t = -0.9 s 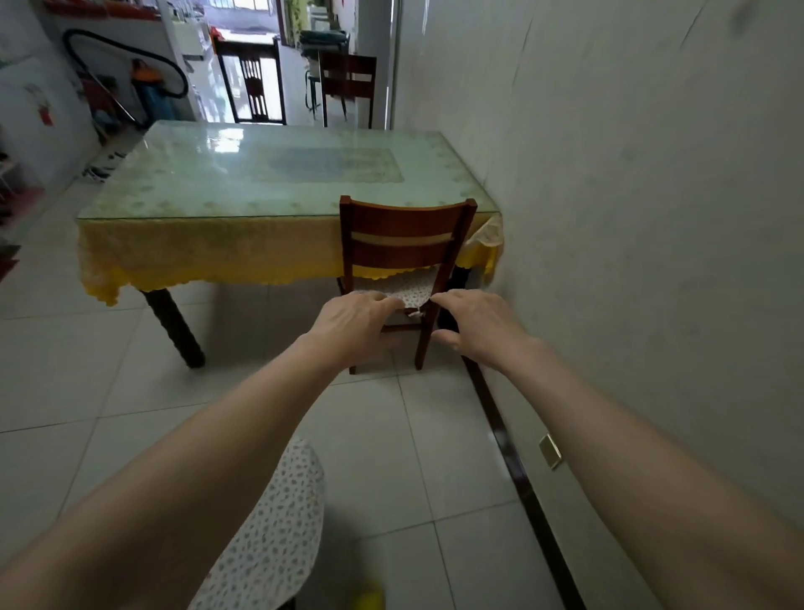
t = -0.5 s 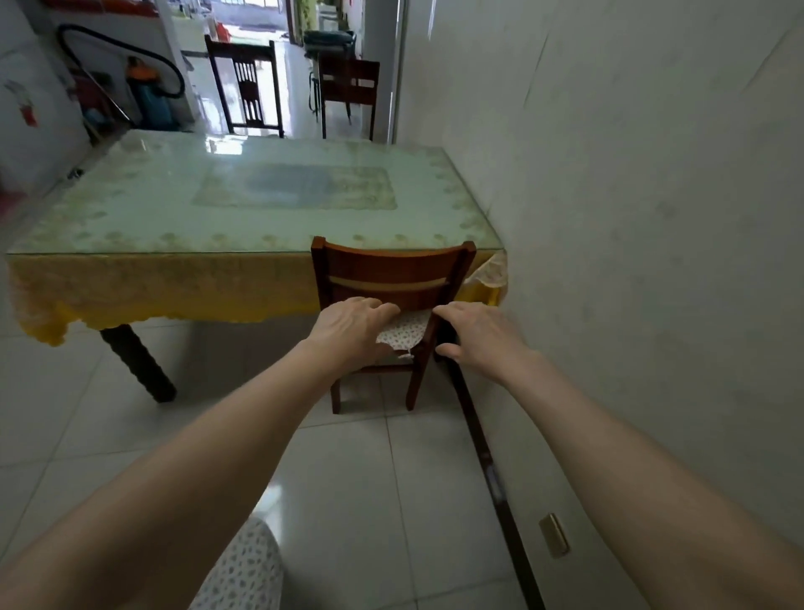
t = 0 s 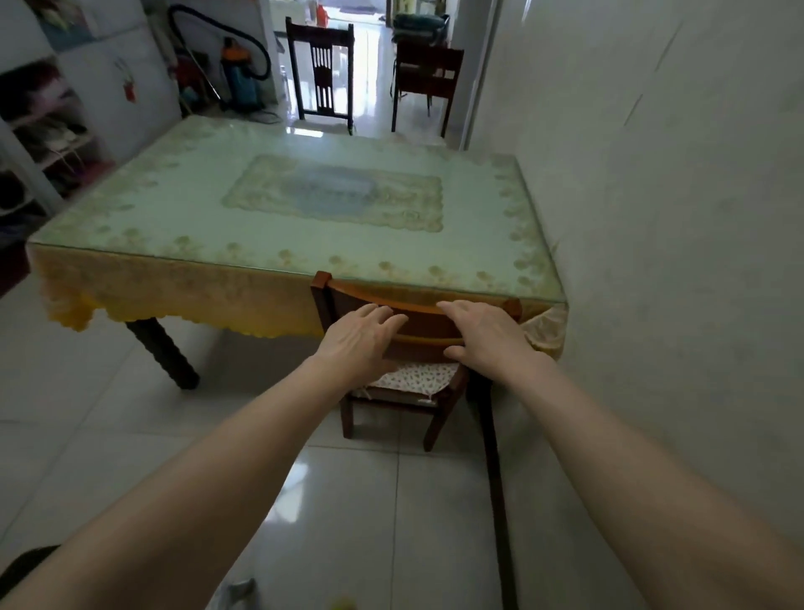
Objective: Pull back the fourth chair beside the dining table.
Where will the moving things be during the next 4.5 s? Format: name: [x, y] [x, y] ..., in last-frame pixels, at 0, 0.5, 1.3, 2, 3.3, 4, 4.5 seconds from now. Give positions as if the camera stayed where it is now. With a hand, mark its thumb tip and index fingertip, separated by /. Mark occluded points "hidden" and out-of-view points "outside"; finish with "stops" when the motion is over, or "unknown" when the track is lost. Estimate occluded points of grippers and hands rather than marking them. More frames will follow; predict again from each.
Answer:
reddish-brown wooden chair with floral cushion: [415, 355] [413, 356] [414, 369] [414, 419] [399, 609] outside outside
left hand: [400, 364]/[405, 308] [390, 322]/[400, 301] [386, 328]/[386, 328] [379, 409]/[385, 410] outside outside outside
right hand: [444, 350]/[441, 297] [440, 332]/[430, 300] [440, 338]/[433, 334] [446, 423]/[442, 421] outside outside outside

